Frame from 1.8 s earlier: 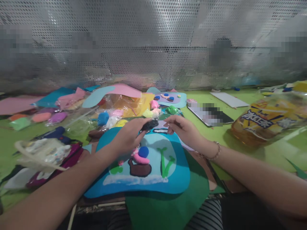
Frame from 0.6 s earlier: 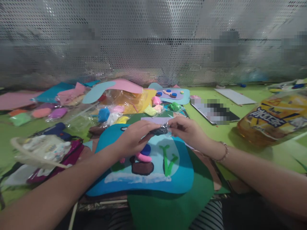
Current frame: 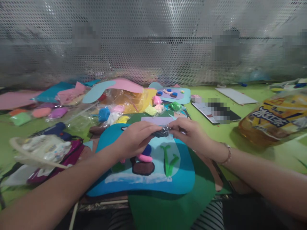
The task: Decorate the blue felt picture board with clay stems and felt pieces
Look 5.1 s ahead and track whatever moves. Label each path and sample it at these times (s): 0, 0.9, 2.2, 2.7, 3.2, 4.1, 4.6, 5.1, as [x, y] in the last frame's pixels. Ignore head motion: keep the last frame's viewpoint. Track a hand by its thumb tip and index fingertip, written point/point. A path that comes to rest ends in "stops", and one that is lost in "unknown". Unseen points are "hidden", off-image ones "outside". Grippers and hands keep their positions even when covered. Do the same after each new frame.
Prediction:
black clay in plastic wrapper: [162, 132] [146, 119] [133, 118] stops
thin black clay strand: hidden hidden [159, 142] hidden hidden hidden [138, 143] [139, 152]
left hand: [153, 135]/[163, 131] [138, 124]/[146, 119] [156, 134]/[160, 133] [164, 139]/[172, 147] [164, 140]/[168, 146] [154, 131]/[162, 134] [151, 124]/[164, 134] [152, 125]/[171, 141]
right hand: [171, 130]/[169, 130] [172, 128]/[173, 129] [164, 144]/[160, 149] [168, 157]/[158, 154] [167, 159]/[157, 154] [170, 150]/[155, 145] [174, 156]/[157, 146] [176, 172]/[156, 156]

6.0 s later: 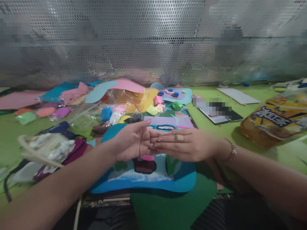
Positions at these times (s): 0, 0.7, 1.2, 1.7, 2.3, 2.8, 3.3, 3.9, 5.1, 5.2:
blue felt picture board: [145, 158] [145, 158] [145, 158] [145, 158] [143, 157] [140, 147] [144, 145] stops
thin black clay strand: [140, 146] [142, 147] [140, 136] hidden hidden hidden hidden [172, 130] [171, 132] [171, 133]
left hand: [153, 121]/[170, 138] [152, 122]/[170, 138] [151, 120]/[167, 136] [163, 134]/[170, 141] [171, 192]/[172, 193] [172, 184]/[176, 173] [172, 178]/[177, 170] [172, 177]/[177, 169] [185, 205]/[180, 173] [185, 206]/[180, 173]
right hand: [173, 156]/[158, 150] [171, 166]/[153, 153] [172, 150]/[159, 148] [175, 132]/[168, 134] [166, 132]/[167, 131] [167, 133]/[163, 132] [164, 138]/[164, 135] [165, 140]/[172, 134] [166, 135]/[168, 137] [167, 136]/[172, 136]

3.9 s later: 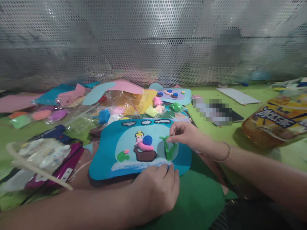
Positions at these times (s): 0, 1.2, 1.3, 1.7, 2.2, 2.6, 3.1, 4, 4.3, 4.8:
left hand: [173, 183]/[178, 173] [187, 213]/[182, 178] stops
right hand: [166, 144]/[172, 137] [167, 138]/[169, 140] [167, 139]/[172, 138] [167, 131]/[166, 130] [171, 133]/[165, 128] [169, 133]/[168, 129] [169, 133]/[166, 128] [169, 134]/[170, 129] [170, 131]/[166, 128] [170, 134]/[166, 127]

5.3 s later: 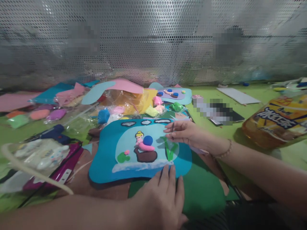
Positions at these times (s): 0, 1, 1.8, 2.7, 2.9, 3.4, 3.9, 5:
thin black clay strand: [172, 129] [170, 136] [171, 138] [166, 148] [165, 148] [165, 149] [164, 146] [164, 146]
left hand: [188, 213]/[182, 179] [187, 215]/[182, 179] [187, 214]/[182, 180] [188, 213]/[182, 182] [188, 212]/[182, 182] [190, 210]/[184, 176] [183, 189]/[174, 157] [182, 191]/[175, 159]
right hand: [170, 136]/[167, 129] [170, 134]/[165, 130] [169, 135]/[169, 134] [164, 145]/[163, 145] [163, 145]/[162, 146] [164, 146]/[162, 146] [165, 145]/[162, 145] [166, 143]/[162, 143]

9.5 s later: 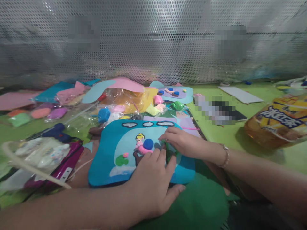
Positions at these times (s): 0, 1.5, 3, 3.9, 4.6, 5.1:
left hand: [184, 186]/[174, 157] [183, 186]/[174, 157] [190, 213]/[175, 164] [189, 209]/[175, 165] stops
right hand: [171, 141]/[159, 141] [175, 144]/[166, 148] [174, 144]/[164, 147] [172, 151]/[164, 152] [182, 129]/[176, 130] [179, 131]/[176, 131]

